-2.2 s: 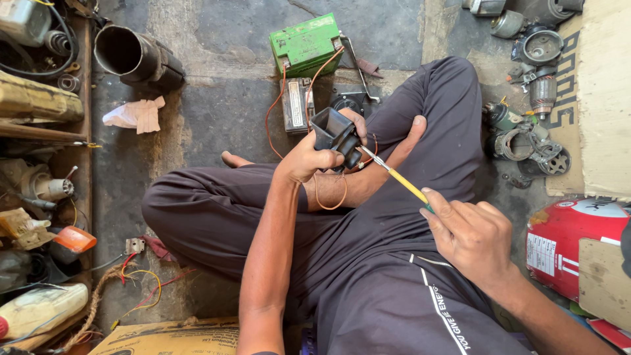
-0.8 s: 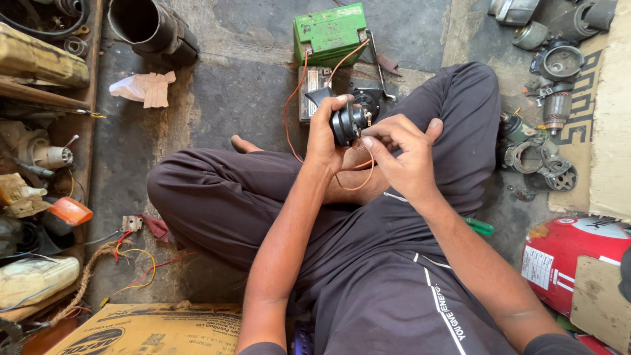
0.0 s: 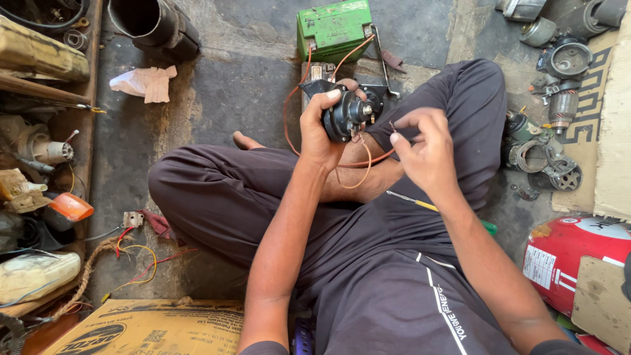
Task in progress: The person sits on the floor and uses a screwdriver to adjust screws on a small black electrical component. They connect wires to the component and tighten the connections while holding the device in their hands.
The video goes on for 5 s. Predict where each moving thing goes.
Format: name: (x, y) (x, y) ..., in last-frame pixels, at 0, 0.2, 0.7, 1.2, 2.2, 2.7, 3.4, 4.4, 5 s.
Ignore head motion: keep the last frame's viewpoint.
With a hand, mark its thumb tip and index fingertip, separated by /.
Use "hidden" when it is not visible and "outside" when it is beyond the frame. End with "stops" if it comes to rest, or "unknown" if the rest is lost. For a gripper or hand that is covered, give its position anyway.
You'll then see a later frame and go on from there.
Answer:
black snail horn: (339, 110) (340, 110) (344, 114) (340, 113) (341, 112) (339, 110) (344, 116) (373, 137) (369, 112)
light orange wire: (355, 185) (355, 185) (378, 160) (369, 152) (364, 176) (371, 164) (374, 190) (396, 183) (394, 183)
left hand: (333, 94)/(353, 86) (336, 98)/(350, 84) (341, 107)/(357, 87) (337, 103)/(346, 84) (340, 108)/(348, 82) (337, 108)/(345, 80) (342, 121)/(356, 83) (362, 148)/(356, 79) (371, 149)/(370, 100)
right hand: (392, 133)/(399, 121) (378, 152)/(395, 133) (378, 142)/(370, 150) (378, 144)/(382, 131) (378, 132)/(372, 142) (374, 139)/(376, 133) (388, 142)/(372, 142) (409, 142)/(410, 140) (414, 133)/(413, 134)

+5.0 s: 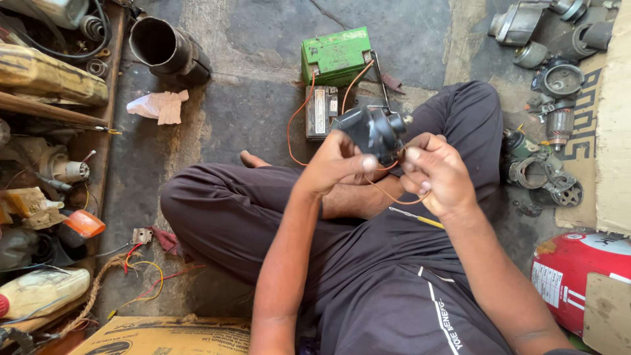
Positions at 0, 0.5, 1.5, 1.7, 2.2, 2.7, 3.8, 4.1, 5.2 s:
black snail horn: (371, 132) (379, 119) (361, 120) (359, 126) (364, 121) (365, 126) (384, 141) (382, 140) (395, 157)
light orange wire: (394, 199) (400, 166) (384, 163) (385, 163) (382, 156) (382, 169) (354, 98) (350, 97) (352, 106)
left hand: (373, 167)/(372, 120) (366, 138)/(362, 122) (383, 146)/(355, 102) (381, 145)/(351, 109) (382, 136)/(354, 109) (380, 136)/(361, 116) (404, 172)/(373, 119) (404, 174)/(374, 109) (403, 209)/(391, 131)
right hand: (414, 152)/(413, 153) (394, 157)/(401, 158) (388, 167)/(397, 167) (384, 166)/(394, 168) (387, 159)/(396, 162) (384, 175)/(391, 177) (405, 168)/(407, 168) (397, 187)/(402, 184) (427, 180)/(419, 180)

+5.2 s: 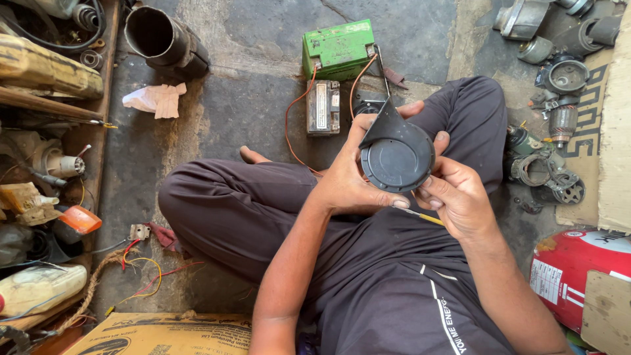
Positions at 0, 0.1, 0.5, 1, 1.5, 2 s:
black snail horn: (395, 154) (396, 155) (399, 150) (401, 147) (411, 157) (406, 153)
light orange wire: (352, 102) (352, 103) (354, 103) (355, 102) (380, 141) (364, 124)
left hand: (404, 208)/(392, 127) (405, 209)/(393, 128) (406, 204)/(394, 123) (404, 197)/(394, 118) (405, 153)/(392, 119) (401, 160)/(404, 149)
right hand: (428, 177)/(420, 177) (429, 176)/(420, 177) (431, 177)/(423, 177) (433, 179)/(422, 176) (427, 167)/(420, 162) (419, 165)/(410, 160)

